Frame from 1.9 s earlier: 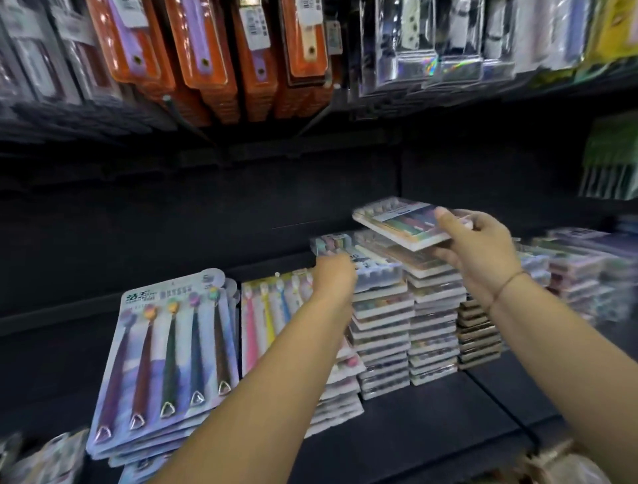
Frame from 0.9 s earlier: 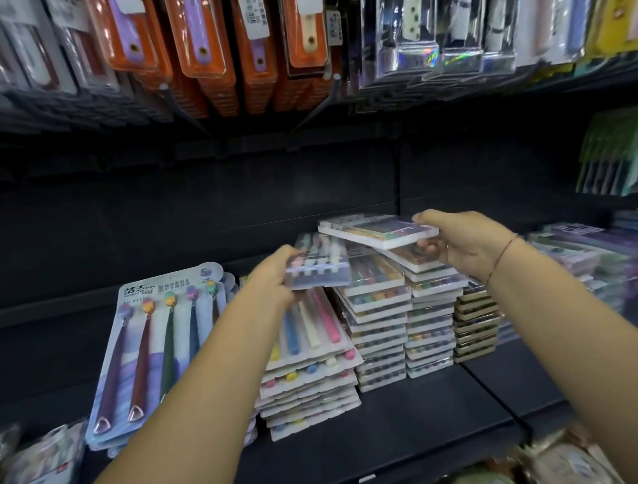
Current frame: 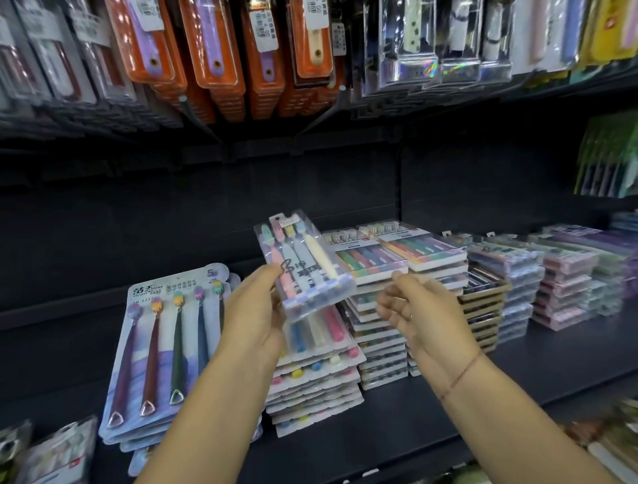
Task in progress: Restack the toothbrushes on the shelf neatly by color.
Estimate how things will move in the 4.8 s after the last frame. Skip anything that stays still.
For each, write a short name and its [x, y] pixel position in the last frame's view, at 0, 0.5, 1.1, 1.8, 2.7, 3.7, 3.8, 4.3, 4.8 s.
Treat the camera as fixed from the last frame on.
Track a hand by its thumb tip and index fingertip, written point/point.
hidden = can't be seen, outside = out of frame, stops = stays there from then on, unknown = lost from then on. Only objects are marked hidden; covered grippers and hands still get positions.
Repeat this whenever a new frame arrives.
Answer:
clear pack of four pastel toothbrushes: [302, 262] [518, 231] [494, 241] hidden hidden hidden hidden [506, 249] [506, 249]
clear boxed five-toothbrush set: [58, 454] [58, 454] [58, 454] [58, 454] outside [415, 214] [419, 217] [424, 234] [424, 234]
black and gold toothbrush box: [12, 447] [12, 447] [12, 447] [12, 447] outside [204, 290] [234, 283] [332, 249] [526, 228]
left hand: [285, 267]/[290, 265] [443, 248]/[419, 224] [433, 254]/[427, 228] [20, 411]/[30, 390] outside [188, 318]/[213, 322] [217, 311]/[240, 318] [311, 278]/[329, 281] [444, 235]/[423, 214]
right hand: [389, 272]/[385, 281] [555, 244]/[562, 251] [524, 233]/[540, 256] outside outside [453, 208]/[450, 223] [449, 208]/[445, 222] [447, 205]/[452, 213] [568, 251]/[559, 256]

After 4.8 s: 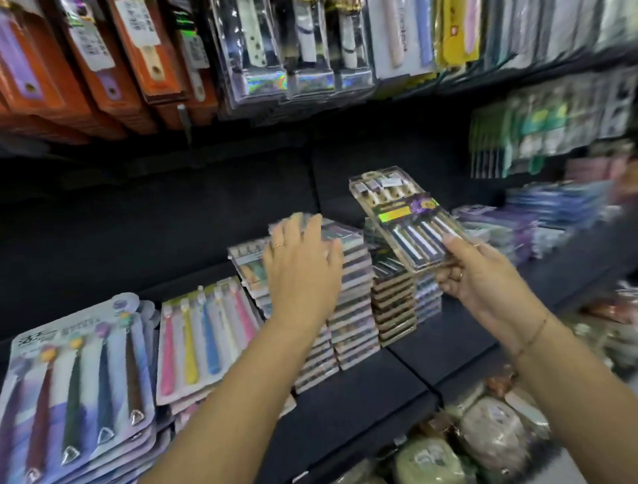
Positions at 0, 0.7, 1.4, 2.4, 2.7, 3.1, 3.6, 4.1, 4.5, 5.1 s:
black and gold toothbrush box: [407, 220] [390, 258] hidden hidden [373, 270] [373, 270] hidden hidden hidden hidden
clear boxed pastel five-toothbrush set: hidden hidden outside [265, 305] [332, 254] [302, 245] [295, 220] stops
bunch of blue-purple toothbrush cards: [78, 394] [78, 394] [78, 394] [78, 394] [78, 394] [78, 394] [78, 394] [103, 383] [65, 402] outside
second bunch of blue-purple toothbrush cards: [115, 464] [115, 464] [115, 464] [115, 464] [115, 464] [115, 464] [115, 464] outside outside outside
left hand: [334, 236]/[318, 216] [336, 250]/[320, 223] outside outside [121, 341]/[116, 304] [244, 258]/[231, 250] outside outside/[62, 448] outside outside
right hand: [440, 236]/[435, 241] [391, 269]/[396, 280] outside [204, 384]/[206, 383] [289, 309]/[295, 319] [279, 265]/[284, 269] [161, 463]/[163, 452] [155, 483]/[155, 470] outside outside

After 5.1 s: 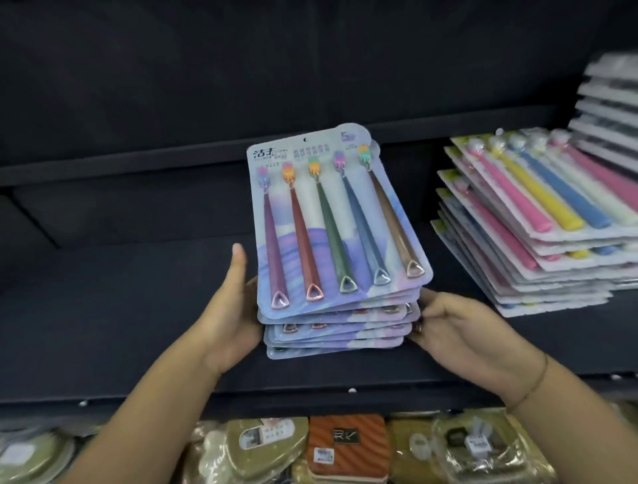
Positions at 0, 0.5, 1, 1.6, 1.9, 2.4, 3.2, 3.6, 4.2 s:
bunch of blue-purple toothbrush cards: [331, 225] [318, 242] [146, 232] [120, 275] [134, 269] [96, 283] [103, 266] [47, 270] [30, 270]
second bunch of blue-purple toothbrush cards: [339, 337] [365, 276] stops
left hand: [244, 243]/[308, 263] [269, 216]/[287, 231] [88, 233]/[118, 226] [42, 312]/[83, 259] [91, 308]/[109, 270] [70, 263]/[81, 289] [7, 271]/[81, 283] outside/[15, 278] outside
right hand: [417, 319]/[378, 294] [345, 195]/[334, 212] [187, 247]/[212, 196] [143, 302]/[181, 226] [153, 315]/[186, 242] [116, 268]/[134, 283] [122, 240]/[158, 250] [55, 245]/[120, 252] [69, 245]/[118, 226]

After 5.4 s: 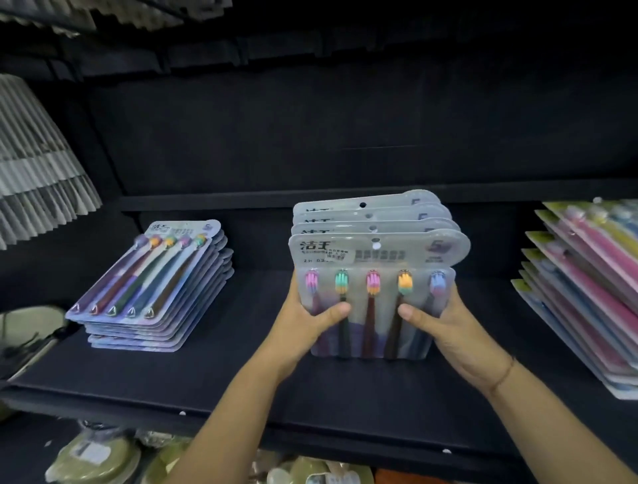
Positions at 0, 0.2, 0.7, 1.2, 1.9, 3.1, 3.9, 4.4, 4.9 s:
second bunch of blue-purple toothbrush cards: [374, 284] [375, 285] [282, 305] [252, 303] [197, 352] stops
few blue-purple toothbrush cards: hidden hidden hidden hidden [155, 274] [238, 289] [249, 286] [255, 276] [255, 276]
left hand: [351, 307]/[330, 265] [353, 303]/[335, 276] [261, 283]/[247, 314] [244, 279]/[221, 285] [127, 285]/[107, 299] [155, 315]/[137, 300] [190, 333]/[163, 326] [178, 331]/[173, 322] [184, 332]/[168, 321]
right hand: [394, 310]/[406, 265] [395, 316]/[404, 274] [305, 296]/[320, 305] [282, 293]/[304, 298] [180, 277]/[190, 302] [274, 287]/[289, 281] [248, 353]/[284, 291] [250, 344]/[270, 293] [247, 339]/[271, 293]

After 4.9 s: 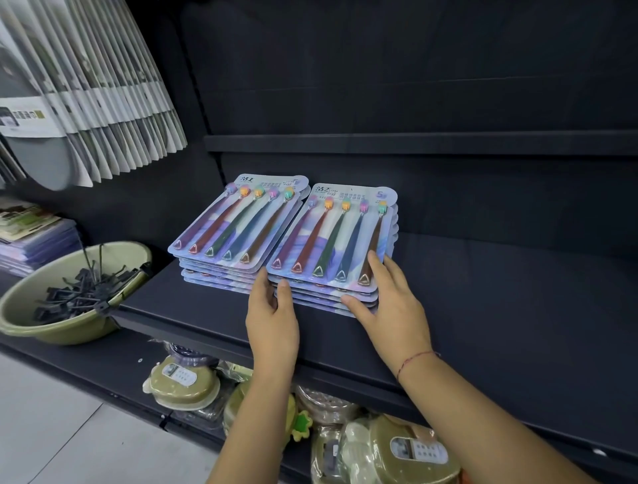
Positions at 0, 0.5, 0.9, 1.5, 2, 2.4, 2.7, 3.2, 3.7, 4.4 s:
bunch of white-green cards of bright toothbrushes: hidden hidden outside outside outside outside outside outside [634, 275] [497, 277]
left hand: [281, 277]/[261, 264] [285, 281]/[262, 265] [403, 288]/[378, 257] outside outside outside outside outside/[626, 215] [614, 322]/[549, 256] [479, 291]/[458, 293]
right hand: [344, 293]/[370, 247] [343, 292]/[367, 249] [384, 298]/[417, 247] outside outside outside outside outside [634, 342]/[627, 278] [505, 271]/[512, 287]

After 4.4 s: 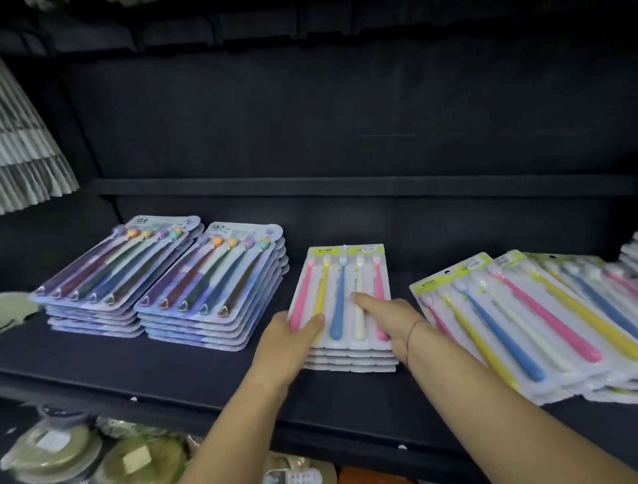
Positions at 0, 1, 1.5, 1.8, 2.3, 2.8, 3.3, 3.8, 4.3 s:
bunch of white-green cards of bright toothbrushes: [342, 299] [304, 288] stops
second bunch of white-green cards of bright toothbrushes: [533, 324] [533, 324] [530, 331] [540, 332] [609, 313] [625, 314] [575, 334] [536, 348] [512, 283]
left hand: [322, 313]/[313, 316] [299, 343]/[285, 320] [472, 319]/[466, 321] [473, 318]/[463, 328] [539, 315]/[526, 321] [626, 314]/[597, 328] [545, 330]/[537, 343] [513, 352]/[502, 359] [512, 342]/[430, 272]
right hand: [354, 293]/[365, 308] [350, 290]/[367, 284] [599, 302]/[630, 293] [595, 283]/[597, 307] outside outside outside/[631, 368] [542, 318]/[519, 330] [561, 333]/[562, 258]

